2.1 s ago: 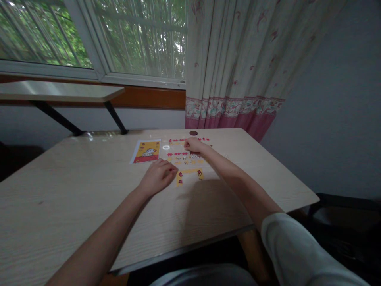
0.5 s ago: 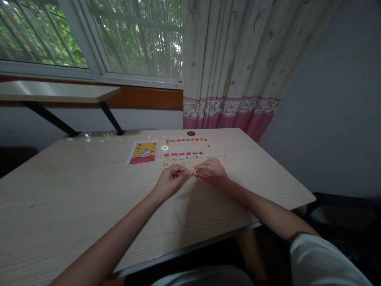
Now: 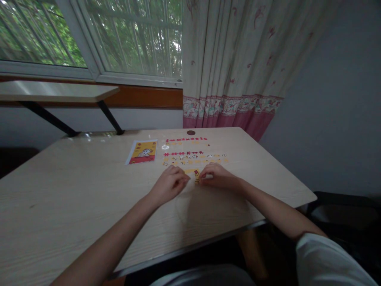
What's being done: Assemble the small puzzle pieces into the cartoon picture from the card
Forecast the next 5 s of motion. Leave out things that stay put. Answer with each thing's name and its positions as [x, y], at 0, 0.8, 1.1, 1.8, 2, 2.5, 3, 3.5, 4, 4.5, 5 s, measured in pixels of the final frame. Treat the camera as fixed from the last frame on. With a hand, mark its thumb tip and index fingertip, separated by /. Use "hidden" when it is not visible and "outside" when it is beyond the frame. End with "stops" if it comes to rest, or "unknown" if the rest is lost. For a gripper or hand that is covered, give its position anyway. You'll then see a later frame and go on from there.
left hand: [187, 180]/[190, 180] [192, 186]/[198, 184] [192, 186]/[197, 184] [171, 174]/[175, 170] [175, 177]/[177, 173] [177, 182]/[177, 173] stops
right hand: [201, 183]/[199, 180] [202, 183]/[201, 182] [203, 182]/[202, 182] [201, 173]/[198, 171] [198, 176]/[196, 171] [198, 178]/[196, 171] [198, 178]/[196, 171] [199, 178]/[196, 172] [200, 175]/[196, 172] [201, 175]/[196, 172] [198, 179]/[196, 172]

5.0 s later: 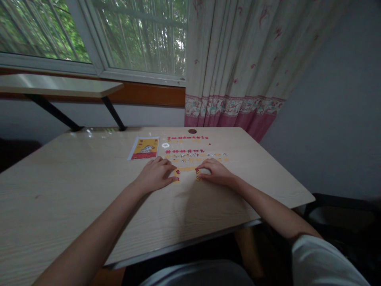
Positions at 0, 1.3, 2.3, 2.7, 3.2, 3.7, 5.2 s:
yellow puzzle piece with black outline: hidden hidden hidden hidden hidden [170, 144] [180, 173]
left hand: [178, 179]/[176, 170] [177, 179]/[176, 170] [173, 178]/[174, 170] [169, 176]/[172, 173] [170, 176]/[172, 173] [169, 175]/[172, 173] [176, 174]/[176, 178]
right hand: [198, 177]/[196, 170] [199, 176]/[196, 170] [199, 176]/[196, 170] [192, 166]/[191, 164] [171, 144]/[172, 142] [169, 145]/[170, 145] [183, 179]/[184, 173]

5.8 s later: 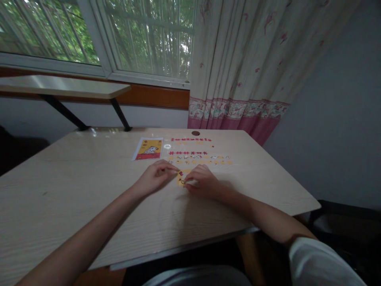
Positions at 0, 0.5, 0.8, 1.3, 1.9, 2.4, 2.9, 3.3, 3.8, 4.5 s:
left hand: [175, 172]/[178, 172] [175, 179]/[179, 174] [179, 181]/[179, 174] [180, 182]/[180, 175] [180, 184]/[179, 171] [180, 184]/[179, 172] [181, 184]/[179, 172] [179, 181]/[178, 172] [176, 179]/[176, 171] [175, 179]/[175, 173]
right hand: [186, 185]/[186, 182] [183, 189]/[184, 186] [182, 190]/[184, 187] [203, 170]/[203, 170] [200, 179]/[197, 169] [200, 179]/[198, 170] [201, 178]/[198, 170] [201, 178]/[198, 170] [209, 163]/[205, 161] [203, 145]/[200, 144]

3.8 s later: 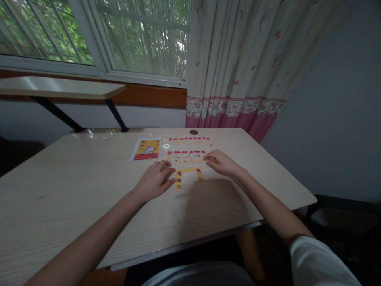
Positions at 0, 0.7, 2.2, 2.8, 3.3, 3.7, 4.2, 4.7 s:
plain yellow puzzle piece: hidden [199, 142] [203, 158] [202, 142] hidden hidden hidden hidden
small yellow puzzle piece: hidden hidden hidden hidden [182, 142] [184, 141] [201, 165] [198, 170]
left hand: [175, 179]/[175, 171] [174, 179]/[174, 172] [177, 175]/[179, 175] [172, 174]/[174, 174] [172, 175]/[173, 174] [172, 175]/[174, 175] [181, 175]/[184, 177] [194, 171]/[195, 173]
right hand: [207, 162]/[204, 159] [201, 144]/[198, 143] [204, 156]/[205, 155] [203, 143]/[201, 143] [184, 143]/[182, 142] [186, 145]/[183, 142] [202, 167]/[201, 166] [198, 172]/[202, 167]

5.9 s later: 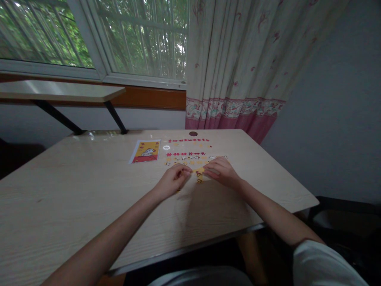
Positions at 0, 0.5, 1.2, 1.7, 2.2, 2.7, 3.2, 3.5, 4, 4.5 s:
small yellow puzzle piece: [201, 170] [203, 180] [201, 185] stops
left hand: [189, 172]/[192, 173] [188, 182]/[193, 180] [190, 188]/[200, 186] [191, 188]/[200, 186] [190, 188]/[198, 187] [190, 189]/[199, 189] [189, 187]/[195, 186] [176, 176]/[178, 176] stops
right hand: [204, 173]/[203, 170] [205, 183]/[204, 182] [205, 187]/[204, 185] [205, 189]/[203, 187] [204, 183]/[203, 183] [203, 185]/[203, 183] [204, 184]/[203, 183] [204, 181]/[202, 181] [218, 154]/[214, 154] [210, 147]/[206, 145]

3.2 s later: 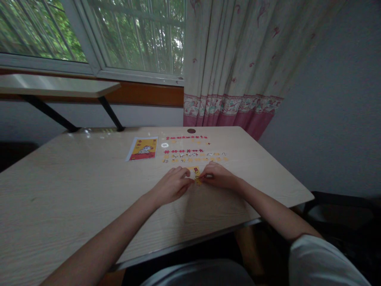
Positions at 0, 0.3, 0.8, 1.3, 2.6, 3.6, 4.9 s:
yellow puzzle piece with red spot: [208, 144] [208, 144] [208, 144] [207, 143] [203, 159] [195, 170] [199, 186]
left hand: [187, 184]/[193, 183] [174, 173]/[176, 173] [171, 172]/[174, 170] [172, 172]/[175, 171] [177, 172]/[181, 173] [191, 172]/[192, 175] [189, 193]/[197, 191]
right hand: [202, 181]/[201, 180] [202, 178]/[200, 178] [216, 151]/[212, 151] [208, 144]/[204, 143] [206, 159]/[203, 158] [200, 177]/[198, 170] [206, 187]/[205, 188]

